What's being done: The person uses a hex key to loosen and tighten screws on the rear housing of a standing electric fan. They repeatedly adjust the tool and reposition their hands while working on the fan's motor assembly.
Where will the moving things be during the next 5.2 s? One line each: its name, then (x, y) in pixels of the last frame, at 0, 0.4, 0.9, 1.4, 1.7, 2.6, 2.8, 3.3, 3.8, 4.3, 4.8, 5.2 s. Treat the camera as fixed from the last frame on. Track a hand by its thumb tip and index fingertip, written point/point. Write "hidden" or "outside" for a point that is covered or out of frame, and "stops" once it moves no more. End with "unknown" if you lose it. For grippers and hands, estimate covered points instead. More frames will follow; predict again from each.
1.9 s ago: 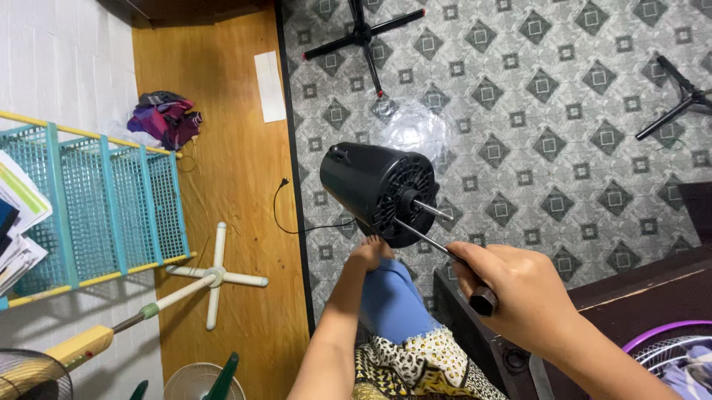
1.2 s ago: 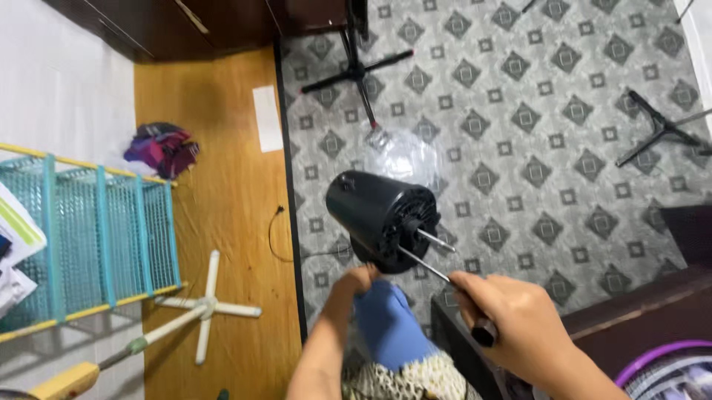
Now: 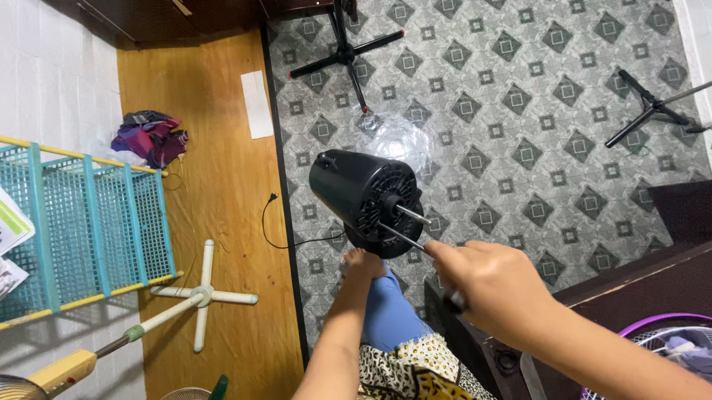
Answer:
T-handle hex key with black grip: (434, 258) (428, 250) (423, 258) (428, 249) (429, 247) (425, 245) (432, 247) (454, 260) (460, 255) (441, 246) (424, 237) (456, 258)
left hand: (382, 272)/(369, 255) (386, 269)/(372, 266) (387, 269)/(376, 259) (389, 268)/(377, 258) (389, 269)/(375, 259) (390, 268)/(374, 258) (389, 265)/(377, 254) (369, 259)/(349, 228) (409, 246)/(394, 176) (406, 248)/(388, 176) (405, 249)/(383, 184) (409, 231)/(388, 185)
right hand: (450, 287)/(427, 242) (475, 282)/(436, 241) (472, 288)/(434, 248) (474, 284)/(439, 246) (475, 280)/(441, 242) (466, 278)/(440, 239) (461, 277)/(444, 242) (450, 269)/(449, 252) (450, 264)/(440, 258) (453, 261)/(445, 247) (466, 253)/(447, 230) (442, 261)/(481, 214)

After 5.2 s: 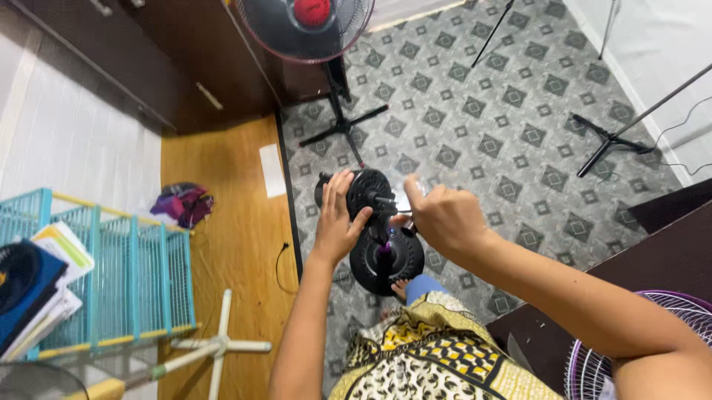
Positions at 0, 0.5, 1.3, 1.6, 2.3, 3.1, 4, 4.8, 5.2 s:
T-handle hex key with black grip: (407, 220) (395, 220) (391, 203) (394, 194) (400, 192) (394, 189) (390, 182) (393, 180) (395, 184)
left hand: (372, 207)/(351, 172) (375, 220)/(353, 170) (365, 220)/(333, 165) (361, 215)/(329, 163) (360, 211)/(327, 158) (354, 207)/(324, 158) stops
right hand: (396, 222)/(420, 185) (403, 229)/(408, 227) (406, 208)/(391, 202) (390, 203)/(390, 207) (392, 197)/(392, 201) (388, 189)/(382, 200) (381, 194)/(378, 192) (387, 188)/(388, 191) (385, 190)/(386, 196)

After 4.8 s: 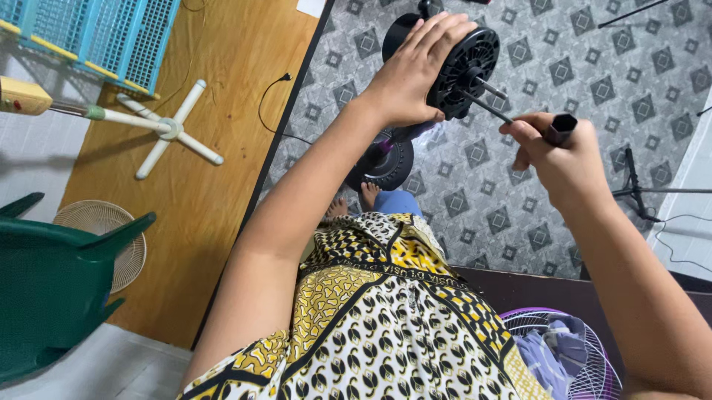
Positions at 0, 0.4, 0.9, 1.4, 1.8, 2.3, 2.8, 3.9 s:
T-handle hex key with black grip: (525, 126) (520, 132) (519, 134) (518, 122) (495, 126) (505, 120) (514, 130) (511, 131)
left hand: (442, 115)/(470, 25) (445, 113)/(475, 26) (447, 113)/(476, 26) (445, 113)/(477, 27) (446, 120)/(479, 34) (455, 107)/(479, 18) (451, 115)/(482, 29) (451, 120)/(482, 35)
right hand: (512, 129)/(504, 132) (503, 129)/(496, 135) (505, 130)/(495, 135) (508, 124)/(498, 130) (511, 137)/(510, 129) (513, 127)/(516, 117) (501, 131)/(494, 136) (510, 131)/(516, 125)

